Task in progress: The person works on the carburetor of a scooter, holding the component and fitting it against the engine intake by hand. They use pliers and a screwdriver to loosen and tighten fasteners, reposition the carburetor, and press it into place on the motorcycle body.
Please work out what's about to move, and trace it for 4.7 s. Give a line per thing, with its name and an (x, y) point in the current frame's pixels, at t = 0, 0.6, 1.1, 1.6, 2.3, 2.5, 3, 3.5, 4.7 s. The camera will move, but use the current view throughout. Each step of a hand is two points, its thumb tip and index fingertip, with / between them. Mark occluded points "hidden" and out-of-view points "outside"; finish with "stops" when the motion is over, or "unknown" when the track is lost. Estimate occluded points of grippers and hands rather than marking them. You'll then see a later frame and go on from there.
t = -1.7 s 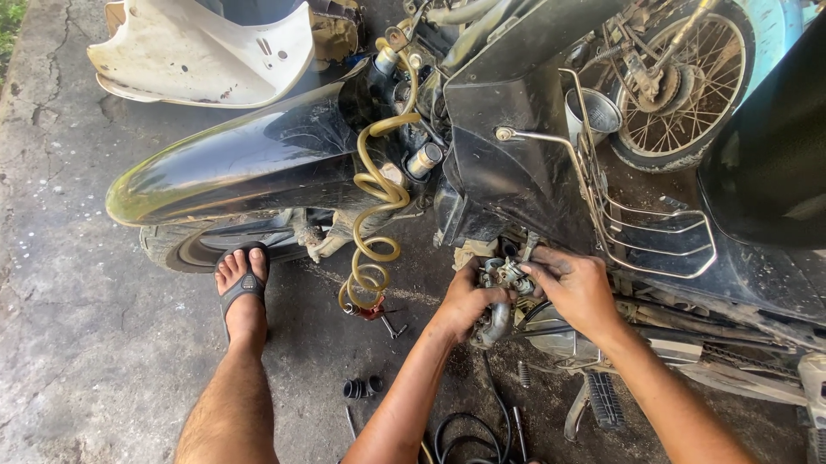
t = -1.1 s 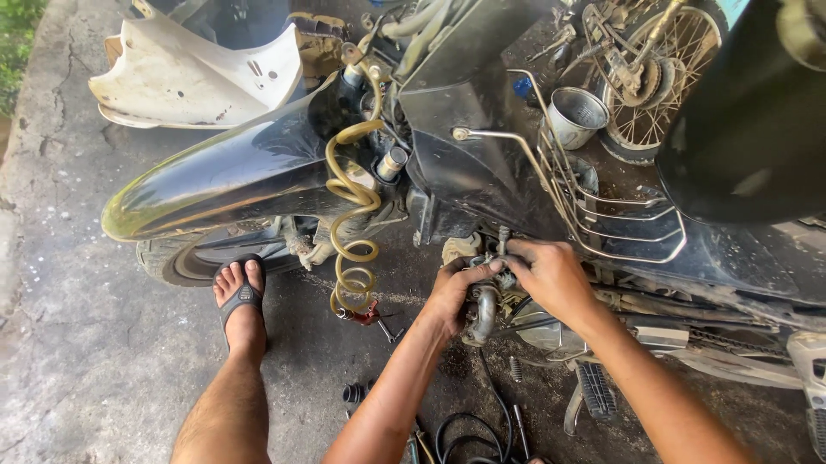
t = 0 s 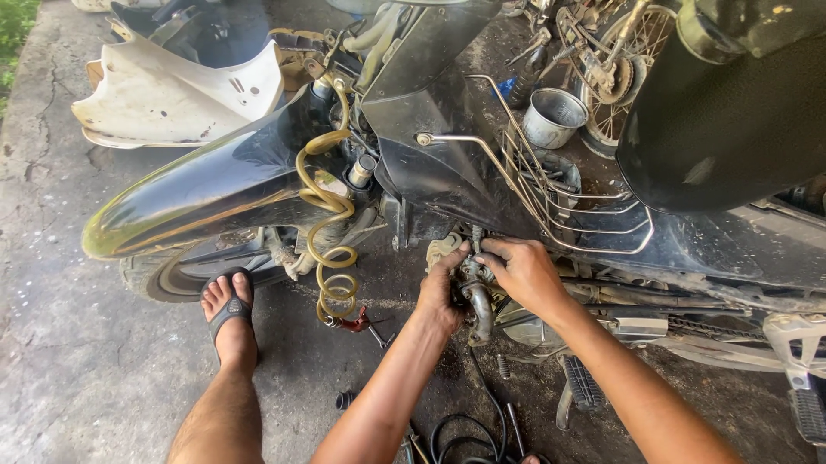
left hand: (462, 248)/(466, 254) (456, 249)/(464, 253) (458, 252)/(465, 257) (456, 251)/(466, 260) (473, 259)/(465, 257) (469, 276)/(451, 250) (482, 250)/(468, 262) stops
right hand: (480, 260)/(485, 243) (484, 265)/(480, 247) (461, 310)/(487, 254) (476, 259)/(475, 264) (479, 258)/(481, 258) (479, 259)/(481, 260) (478, 257)/(478, 258) (474, 259)/(476, 255) (490, 253)/(486, 243)

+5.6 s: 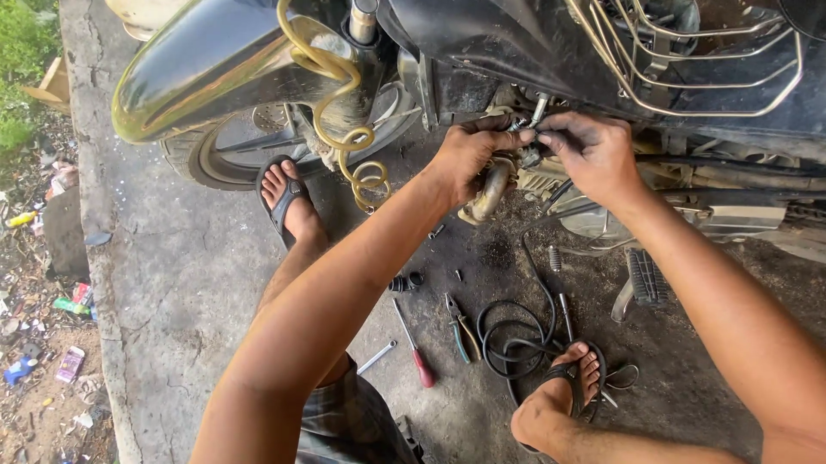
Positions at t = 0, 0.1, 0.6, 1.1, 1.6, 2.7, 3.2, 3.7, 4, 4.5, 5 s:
red-handled screwdriver: (414, 347) (414, 347) (414, 347) (414, 347) hidden (694, 29) (687, 26) (701, 25) (695, 27) stops
left hand: (529, 137)/(524, 138) (529, 139)/(525, 137) (533, 135)/(529, 131) (538, 130)/(529, 118) (539, 132)/(535, 122) stops
right hand: (542, 142)/(541, 128) (545, 139)/(544, 127) (543, 136)/(544, 130) (446, 360)/(442, 353) (411, 375)/(410, 363) (696, 17)/(715, 2) (693, 11)/outside (695, 13)/(714, 1) (702, 9)/outside (700, 8)/outside (688, 8)/outside

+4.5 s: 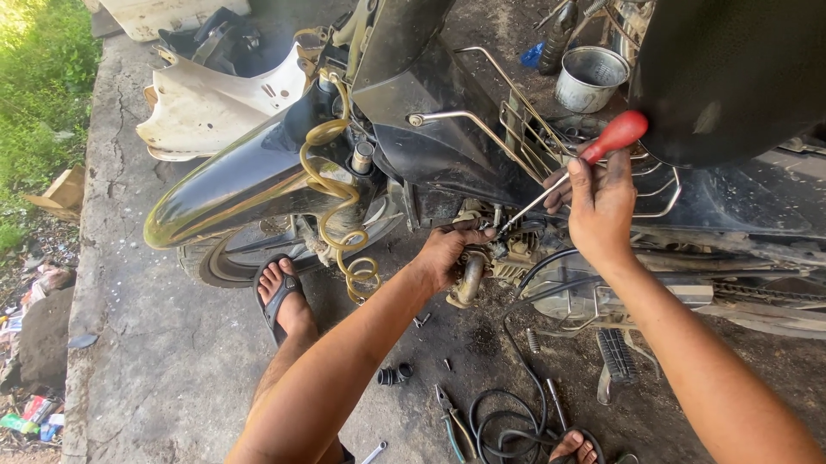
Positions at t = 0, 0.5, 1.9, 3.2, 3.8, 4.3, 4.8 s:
red-handled screwdriver: (573, 170) (570, 167) (564, 165) (575, 166) (502, 235) (496, 217) (492, 218)
right hand: (574, 159)/(584, 151) (567, 158)/(584, 149) (546, 174)/(554, 171) (557, 173)/(558, 175) (506, 236)/(495, 212) (496, 230)/(496, 213) (502, 227)/(490, 205)

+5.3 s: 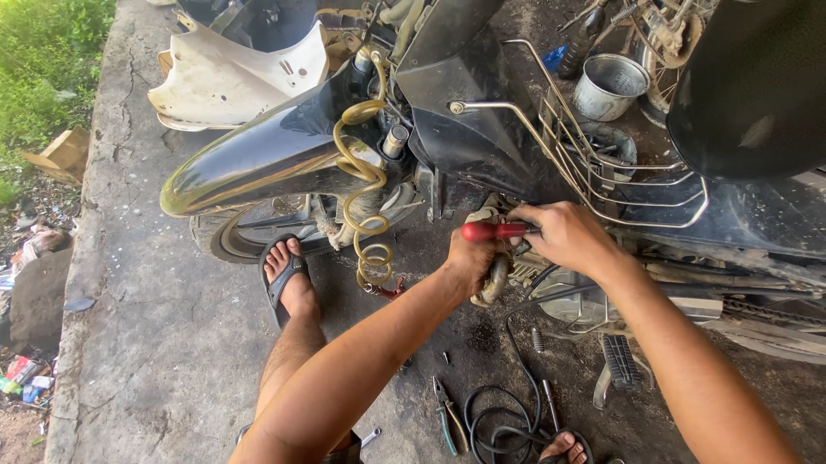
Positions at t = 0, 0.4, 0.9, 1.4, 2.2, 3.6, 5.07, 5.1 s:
red-handled screwdriver: (519, 231) (519, 222) (521, 235) (596, 181) (588, 174) (580, 169) stops
left hand: (517, 240)/(509, 232) (516, 239)/(509, 228) (517, 239)/(508, 228) (516, 234)/(512, 226) (509, 215)/(508, 231) (506, 221)/(507, 233) (499, 225)/(503, 232) (499, 227)/(503, 233)
right hand: (522, 232)/(511, 209) (522, 227)/(510, 204) (519, 234)/(510, 209) (555, 216)/(546, 216) (561, 184)/(554, 190) (549, 185)/(554, 185) (555, 178)/(548, 183) (555, 178)/(549, 184)

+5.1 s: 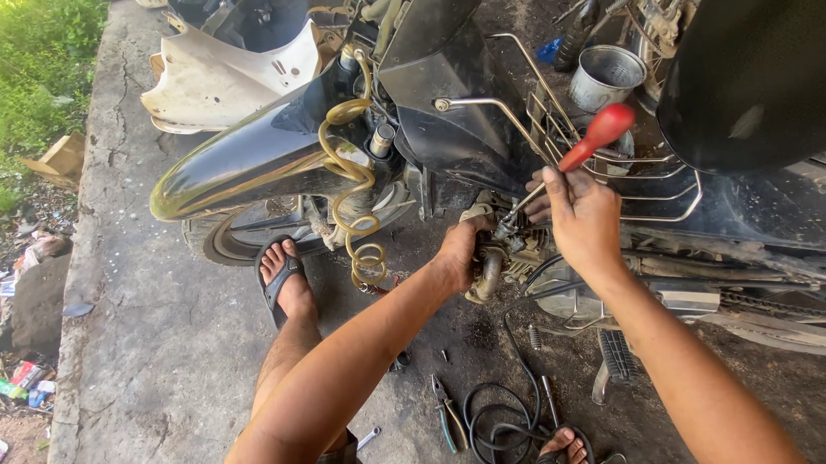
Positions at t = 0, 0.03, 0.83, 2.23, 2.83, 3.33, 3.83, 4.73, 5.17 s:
metal carburetor with curved intake pipe: (498, 250) (498, 250) (494, 249) (490, 250) (485, 248) (483, 248) stops
red-handled screwdriver: (568, 164) (568, 162) (557, 156) (561, 166) (553, 163) (557, 172) (550, 162) (540, 158) (547, 162)
left hand: (491, 223)/(496, 229) (490, 225)/(495, 230) (509, 253)/(501, 222) (504, 247)/(496, 217) (499, 248)/(496, 216) (497, 249)/(495, 217) stops
right hand: (543, 175)/(537, 180) (543, 174)/(538, 180) (560, 103)/(587, 81) (612, 88)/(607, 104) (586, 100)/(593, 95) (584, 106)/(587, 115) (551, 118)/(565, 110) (555, 112)/(562, 91) (577, 105)/(584, 105)

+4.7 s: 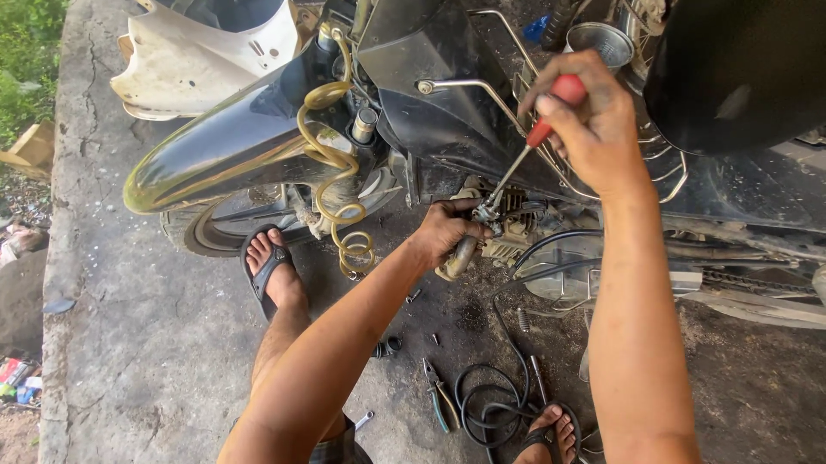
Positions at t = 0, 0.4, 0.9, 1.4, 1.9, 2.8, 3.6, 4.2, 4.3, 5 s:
red-handled screwdriver: (533, 140) (539, 144) (549, 162) (523, 171) (565, 166) (567, 161) (565, 157) (562, 156) (558, 154) (539, 146)
right hand: (548, 92)/(556, 70) (570, 85)/(578, 85) (579, 107)/(575, 115) (569, 111)/(558, 121) (617, 104)/(621, 89) (619, 96)/(609, 90) (618, 93)/(605, 87) (619, 90)/(603, 88) (620, 91)/(597, 88) (561, 96)/(561, 74)

